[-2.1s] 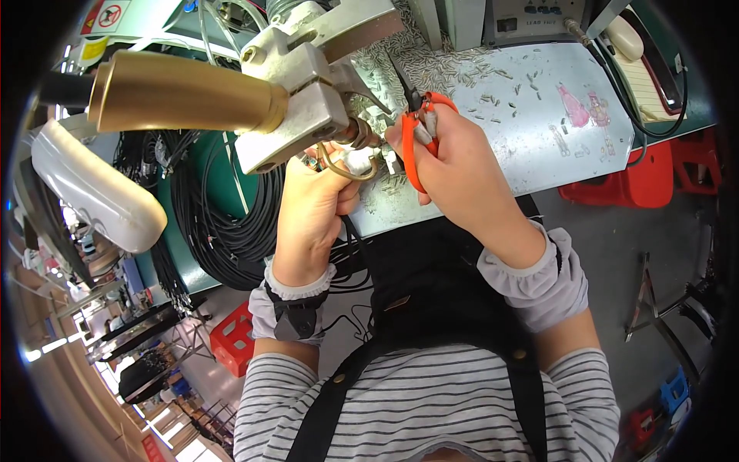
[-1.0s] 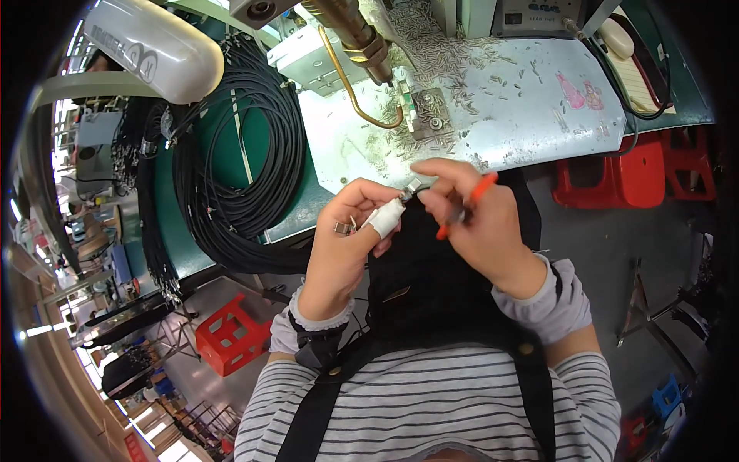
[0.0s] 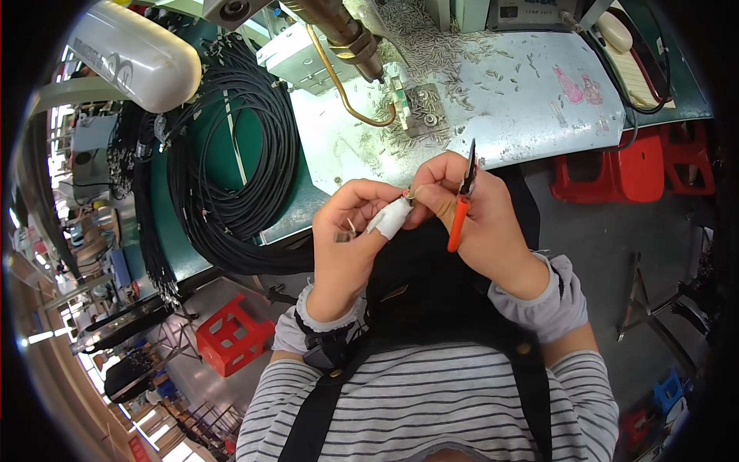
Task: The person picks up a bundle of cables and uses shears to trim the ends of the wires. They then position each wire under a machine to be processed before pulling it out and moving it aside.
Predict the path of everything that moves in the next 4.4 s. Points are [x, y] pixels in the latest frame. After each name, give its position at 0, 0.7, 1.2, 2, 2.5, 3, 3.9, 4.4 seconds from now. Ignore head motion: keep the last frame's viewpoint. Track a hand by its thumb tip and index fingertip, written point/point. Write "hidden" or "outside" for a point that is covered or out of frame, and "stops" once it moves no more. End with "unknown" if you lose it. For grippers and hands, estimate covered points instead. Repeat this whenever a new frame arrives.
orange-handled shears: [464, 199] [447, 206] [429, 86] [471, 114] [475, 199] [462, 229] [451, 219] [438, 218]
black cable with metal connector: [406, 198] [400, 162] [356, 180] [357, 198] [397, 181] [385, 212] [398, 198] [401, 174]
left hand: [402, 211]/[396, 189] [386, 169]/[386, 156] [374, 114]/[370, 110] [378, 152]/[379, 142] [391, 199]/[397, 178] [396, 219]/[395, 197] [391, 220]/[380, 194] [383, 189]/[379, 169]
right hand: [421, 191]/[420, 192] [421, 213]/[444, 213] [405, 98]/[414, 107] [429, 127]/[437, 123] [437, 174]/[432, 151] [426, 202]/[417, 192] [423, 228]/[443, 213] [410, 230]/[434, 225]

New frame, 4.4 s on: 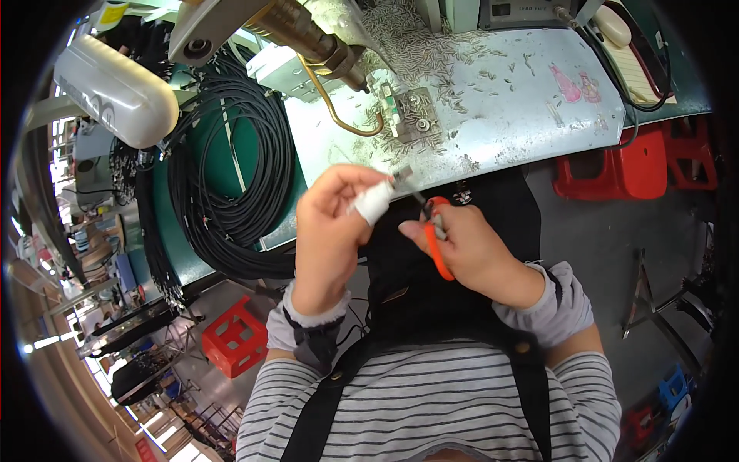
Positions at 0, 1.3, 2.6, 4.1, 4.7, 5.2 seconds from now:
orange-handled shears: [433, 222] [447, 110] [294, 201] [259, 277] [273, 165] [281, 275]
black cable with metal connector: [394, 180] [358, 194] hidden hidden hidden hidden
bundle of black cables: hidden hidden [229, 178] [204, 265] [181, 315] [205, 269]
left hand: [377, 195]/[372, 175] [377, 152]/[375, 132] [175, 156]/[214, 121] [159, 234]/[156, 217] [126, 331]/[114, 326] [180, 280]/[173, 257]
right hand: [406, 234]/[430, 229] [411, 118]/[418, 126] [262, 200]/[263, 191] [253, 276]/[234, 262] [277, 163]/[268, 153] [275, 285]/[269, 267]

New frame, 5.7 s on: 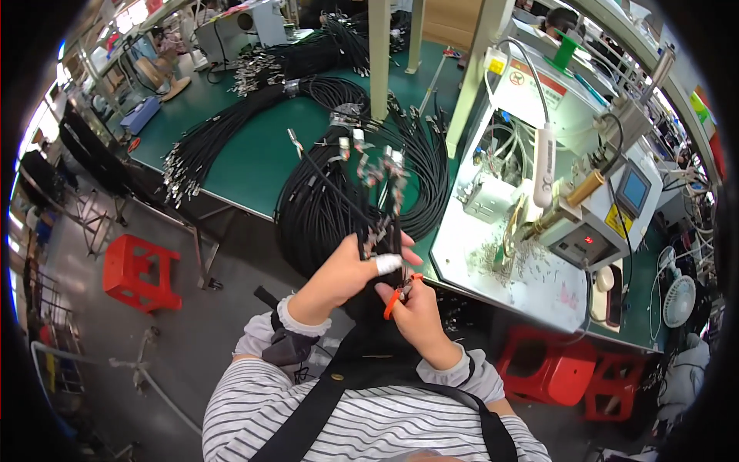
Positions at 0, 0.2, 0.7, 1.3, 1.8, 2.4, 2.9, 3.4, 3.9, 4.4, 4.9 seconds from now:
orange-handled shears: [402, 293] [421, 310] [443, 324] [425, 325] [408, 331] [445, 352] [531, 350] [470, 345] [471, 330] [501, 331] [503, 314]
bundle of black cables: [381, 243] [386, 254] [362, 277] [400, 268] [385, 266] [405, 279] [448, 323] [450, 315] [448, 316] [449, 306] [455, 296]
left hand: [397, 253]/[404, 238] [408, 282]/[418, 268] [385, 254]/[403, 237] [422, 290]/[424, 272] [418, 287]/[423, 271] [430, 300]/[440, 289] [442, 340]/[454, 330] [457, 332]/[463, 322] [461, 326]/[465, 316] [464, 325]/[469, 315] [460, 315]/[464, 304]
right hand: [380, 291]/[383, 287] [403, 293]/[401, 282] [424, 300]/[409, 293] [408, 312]/[412, 320] [398, 330]/[400, 324] [434, 348]/[433, 328] [482, 357]/[508, 296] [448, 342]/[469, 300] [463, 318]/[470, 299] [475, 320]/[488, 292] [487, 297]/[484, 285]

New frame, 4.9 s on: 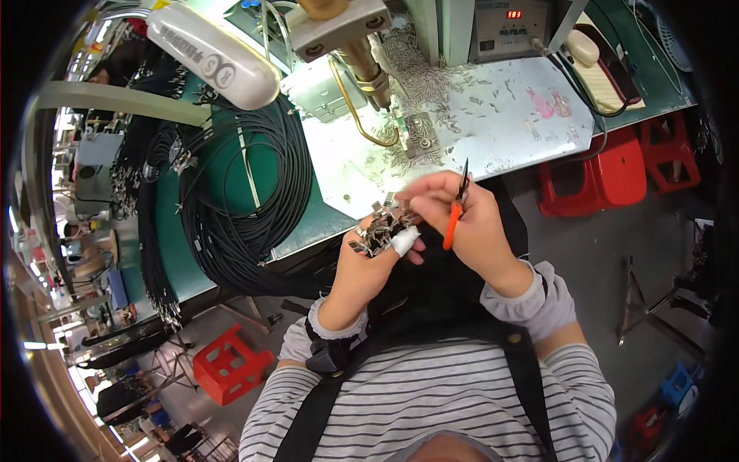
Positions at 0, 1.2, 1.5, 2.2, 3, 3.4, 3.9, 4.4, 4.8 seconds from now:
orange-handled shears: [458, 206] [445, 265] [448, 245] [448, 220] [457, 230] [422, 237] [448, 141] [423, 116] [424, 116]
bundle of black cables: [383, 229] [357, 220] [355, 236] [352, 230] [345, 228] [346, 225] [361, 185] [360, 190] [360, 196]
left hand: [412, 238]/[410, 219] [391, 231]/[390, 216] [392, 229]/[380, 212] [394, 233]/[380, 216] [391, 230]/[382, 216] [388, 225]/[378, 209] [376, 143]/[377, 138] [373, 137]/[375, 133] [373, 138]/[373, 133]
right hand: [416, 205]/[406, 188] [420, 221]/[414, 214] [414, 228]/[410, 211] [411, 217]/[412, 212] [412, 233]/[425, 231] [397, 252]/[429, 243] [423, 149]/[432, 158] [401, 123]/[406, 134] [403, 125]/[407, 132]

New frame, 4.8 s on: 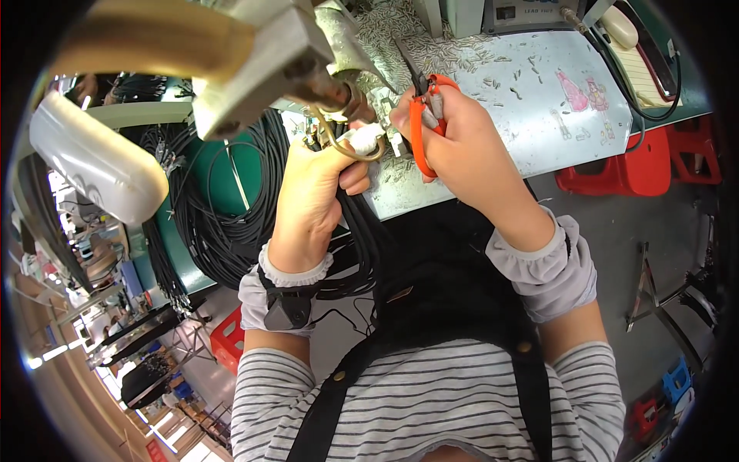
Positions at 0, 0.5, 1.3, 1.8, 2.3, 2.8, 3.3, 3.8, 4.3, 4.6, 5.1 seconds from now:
orange-handled shears: [426, 104] [435, 202] [427, 282] [456, 245] [454, 267] [450, 292] [434, 242] [477, 151] [418, 104] [420, 104] [469, 170]
bundle of black cables: [350, 204] [358, 229] [343, 228] [359, 242] [351, 228] [351, 235] [343, 245] [355, 208] [351, 203] [353, 205] [332, 212]
left hand: [363, 135]/[364, 126] [394, 227]/[398, 209] [382, 245]/[385, 213] [396, 240]/[385, 220] [390, 238]/[387, 221] [394, 244]/[392, 228] [390, 245]/[376, 223] [364, 151]/[365, 139] [361, 135]/[360, 120] [363, 132]/[364, 121] [371, 204]/[373, 187]
right hand: [399, 117]/[406, 122] [418, 191]/[422, 182] [421, 237]/[397, 222] [425, 232]/[416, 221] [425, 230]/[415, 221] [434, 238]/[426, 229] [420, 256]/[447, 241] [436, 156]/[450, 170] [401, 117]/[405, 122] [403, 118]/[403, 121] [443, 168]/[458, 152]

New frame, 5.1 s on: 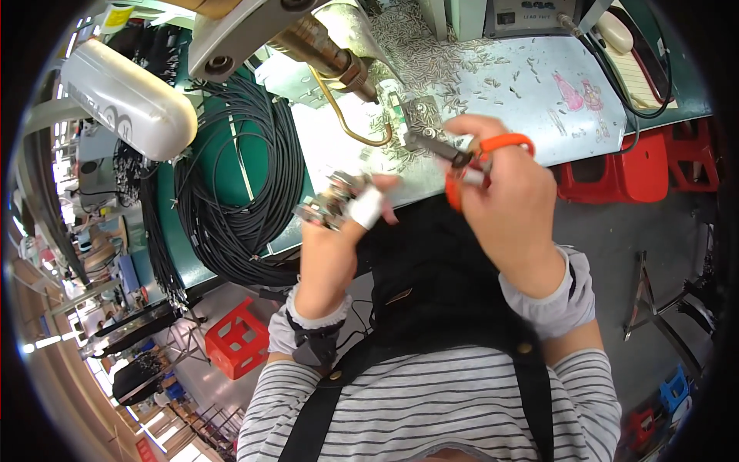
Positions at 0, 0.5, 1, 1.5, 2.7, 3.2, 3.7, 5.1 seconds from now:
orange-handled shears: [471, 162] [441, 263] [454, 234] [443, 224] [425, 102] [449, 122] [454, 183] [451, 264]
bundle of black cables: [337, 201] [350, 213] [352, 219] [346, 222] [362, 200] [356, 196] [370, 219] [361, 210]
left hand: [376, 194]/[378, 178] [397, 215]/[396, 195] [401, 214]/[393, 197] [393, 215]/[386, 201] [369, 130]/[370, 120] [373, 147]/[382, 137] [412, 220]/[417, 206] [381, 225]/[394, 211]
right hand: [446, 160]/[460, 145] [430, 207]/[421, 193] [422, 203]/[419, 192] [425, 236]/[449, 225] [406, 111]/[412, 117] [419, 129]/[425, 125] [411, 202]/[416, 195] [433, 213]/[425, 204]

